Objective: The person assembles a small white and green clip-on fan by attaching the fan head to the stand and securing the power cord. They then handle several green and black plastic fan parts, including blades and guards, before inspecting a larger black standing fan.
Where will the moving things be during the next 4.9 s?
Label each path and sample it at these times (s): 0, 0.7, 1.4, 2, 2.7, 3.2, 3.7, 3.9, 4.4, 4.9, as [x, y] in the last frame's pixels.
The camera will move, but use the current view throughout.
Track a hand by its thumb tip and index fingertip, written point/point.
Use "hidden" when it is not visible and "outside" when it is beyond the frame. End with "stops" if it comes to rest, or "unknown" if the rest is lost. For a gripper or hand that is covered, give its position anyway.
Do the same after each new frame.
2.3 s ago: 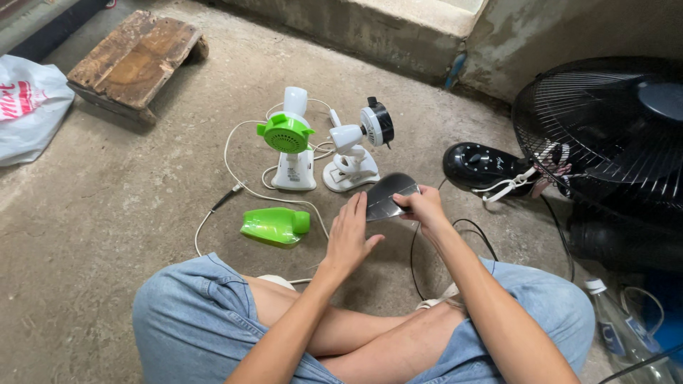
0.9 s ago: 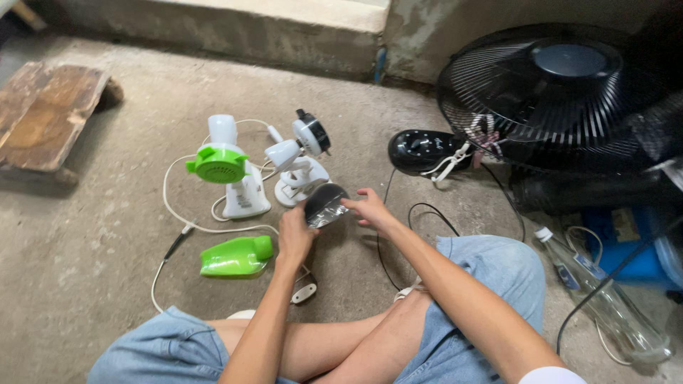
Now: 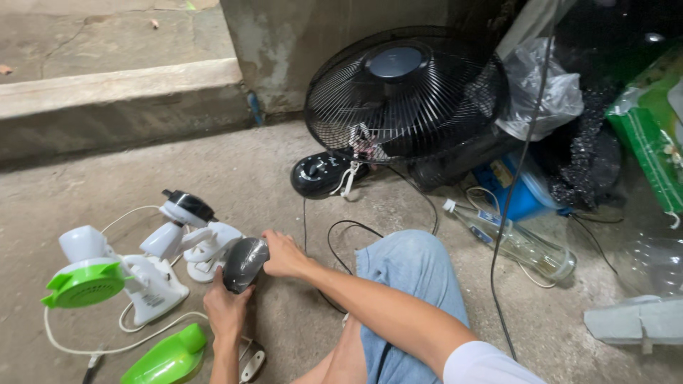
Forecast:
stack of black plastic fan blades: [244, 263] [255, 256] [253, 255] [257, 256] [257, 249] [255, 248] [254, 246] [264, 254] stops
left hand: [251, 288]/[217, 267] [258, 284]/[232, 261] [257, 283]/[230, 264] [255, 284]/[232, 268] [255, 278]/[232, 262] [253, 271]/[225, 256] [265, 262]/[253, 245] [278, 256]/[273, 243] [343, 244]/[338, 240] [370, 239]/[365, 238]
right hand: [269, 260]/[265, 234] [275, 284]/[261, 263] [273, 295]/[254, 264] [277, 302]/[252, 266] [279, 299]/[251, 260] [260, 280]/[243, 257] [266, 267]/[260, 242] [283, 263]/[278, 238] [341, 264]/[335, 236] [367, 257]/[367, 233]

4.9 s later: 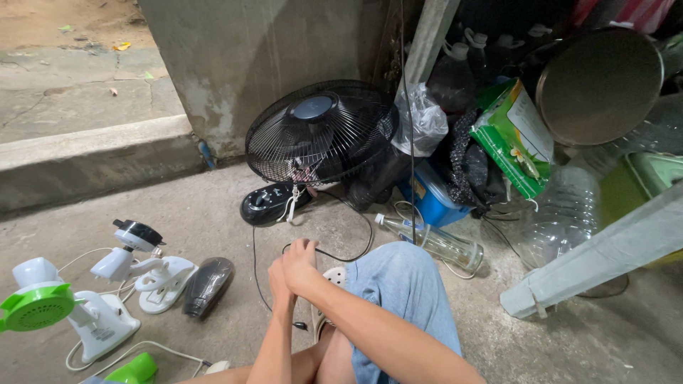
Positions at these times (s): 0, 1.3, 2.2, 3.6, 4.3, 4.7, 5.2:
large black fan with wire guard: [318, 137] [318, 137] [318, 137] [313, 140] [309, 137] [306, 139] [298, 125]
left hand: [297, 258]/[294, 259] [264, 293]/[261, 291] [237, 273]/[242, 272] [227, 231]/[229, 221] [202, 238]/[207, 229] [210, 236]/[215, 229] [213, 238]/[221, 231]
right hand: [293, 274]/[292, 252] [256, 319]/[241, 301] [232, 234]/[225, 219] [348, 165]/[344, 171] [351, 163]/[343, 170] [343, 166]/[338, 173] [312, 160]/[314, 156]

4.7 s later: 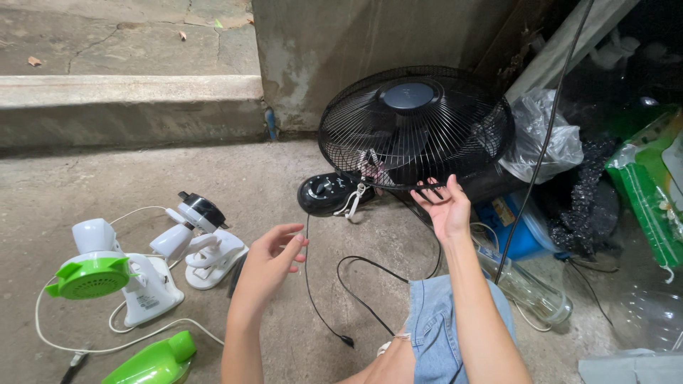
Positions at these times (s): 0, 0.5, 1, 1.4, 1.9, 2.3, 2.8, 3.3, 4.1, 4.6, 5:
large black fan with wire guard: [412, 132] [418, 118] [412, 120] [412, 120] [416, 121] [417, 131] [426, 151] [424, 146] [412, 189] [381, 204] [366, 221]
left hand: [300, 238]/[302, 227] [303, 241]/[309, 231] [308, 246]/[310, 237] [316, 246]/[315, 237] [335, 250]/[335, 242] [348, 249]/[348, 239] [446, 236]/[432, 193] [451, 199]/[484, 163] [340, 246]/[376, 213] [296, 272]/[327, 243] [297, 300]/[250, 256]
right hand: [455, 176]/[444, 181] [430, 167]/[425, 158] [387, 192]/[398, 179] [408, 146]/[440, 111] [413, 139]/[439, 100] [391, 175]/[424, 146] [353, 241]/[385, 206] [340, 276]/[347, 228] [470, 267]/[447, 252] [439, 268]/[427, 279] [430, 282]/[418, 277]

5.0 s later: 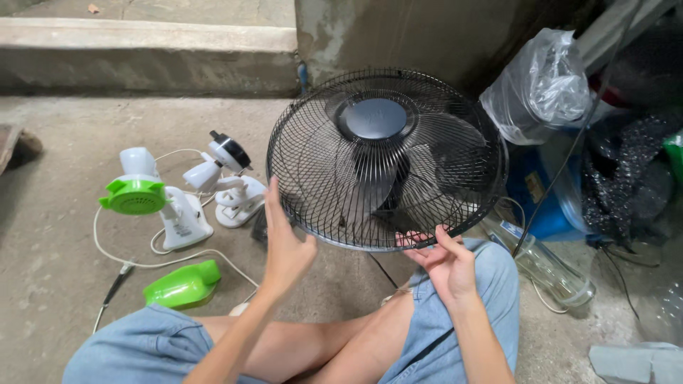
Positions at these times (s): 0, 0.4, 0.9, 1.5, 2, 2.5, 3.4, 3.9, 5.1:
large black fan with wire guard: [384, 162] [383, 166] [410, 155] [418, 161] [409, 179] [382, 198] [374, 211] [368, 212] [376, 219]
left hand: [311, 228]/[271, 178] [301, 225]/[275, 199] [315, 200]/[330, 210] [327, 227]/[362, 243] [322, 248]/[371, 270] [319, 267]/[337, 290] [349, 78]/[349, 72] [372, 85]/[382, 82] [400, 102]/[385, 101]
right hand: [441, 231]/[430, 226] [444, 237]/[442, 237] [494, 207]/[482, 206] [508, 202]/[501, 179] [487, 237]/[493, 198] [422, 274]/[443, 223] [391, 315]/[429, 276] [401, 305]/[415, 291] [401, 156]/[420, 109]

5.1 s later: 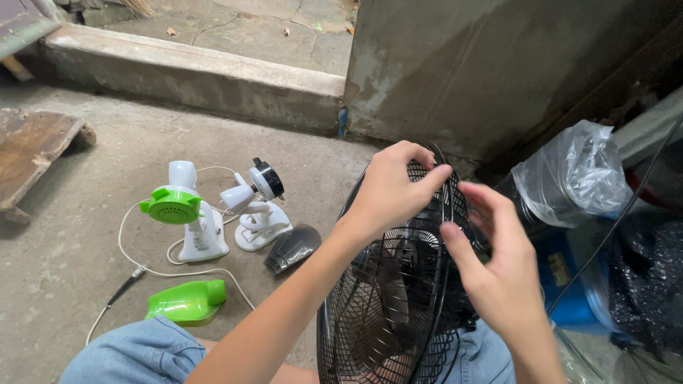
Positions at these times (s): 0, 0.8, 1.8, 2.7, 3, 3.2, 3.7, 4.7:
large black fan with wire guard: [403, 277] [415, 279] [411, 284] [414, 291] [411, 289] [410, 279] [411, 277] [453, 298]
left hand: [444, 171]/[428, 165] [478, 191]/[448, 163] [488, 208]/[441, 137] [492, 210]/[447, 148] [476, 202]/[442, 146] [359, 213]/[352, 195] [329, 302]/[355, 320] [282, 247]/[298, 265]
right hand: [442, 225]/[466, 184] [467, 223]/[482, 174] [457, 196]/[463, 177] [460, 198]/[487, 180] [458, 194]/[481, 175] [456, 189]/[477, 174] [453, 183]/[470, 142] outside/[639, 364]

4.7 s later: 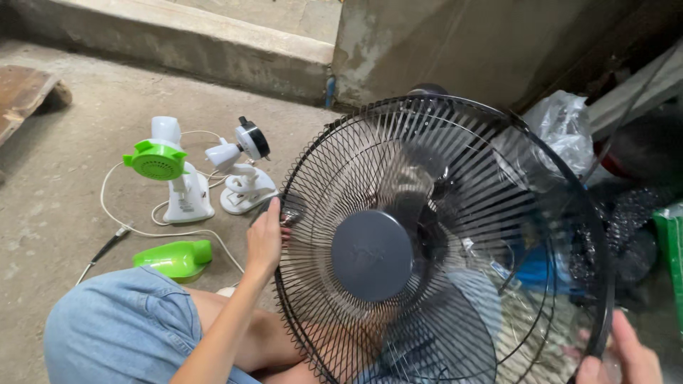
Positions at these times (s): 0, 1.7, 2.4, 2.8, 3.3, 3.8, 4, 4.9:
large black fan with wire guard: [432, 251] [398, 261] [390, 258] [370, 248] [375, 212] [370, 226] stops
left hand: [272, 200]/[287, 220] [278, 268]/[243, 243] [291, 256]/[248, 249] [380, 147]/[398, 145] [358, 164]/[379, 139] [354, 166]/[372, 161] [355, 170]/[371, 161] [344, 193]/[367, 151]
right hand: [603, 327]/[592, 311] [585, 311]/[601, 287] [398, 149]/[388, 164] [395, 153]/[392, 166] [401, 149]/[395, 157] [382, 153]/[382, 162] [370, 155]/[373, 157] [375, 146]/[378, 140]

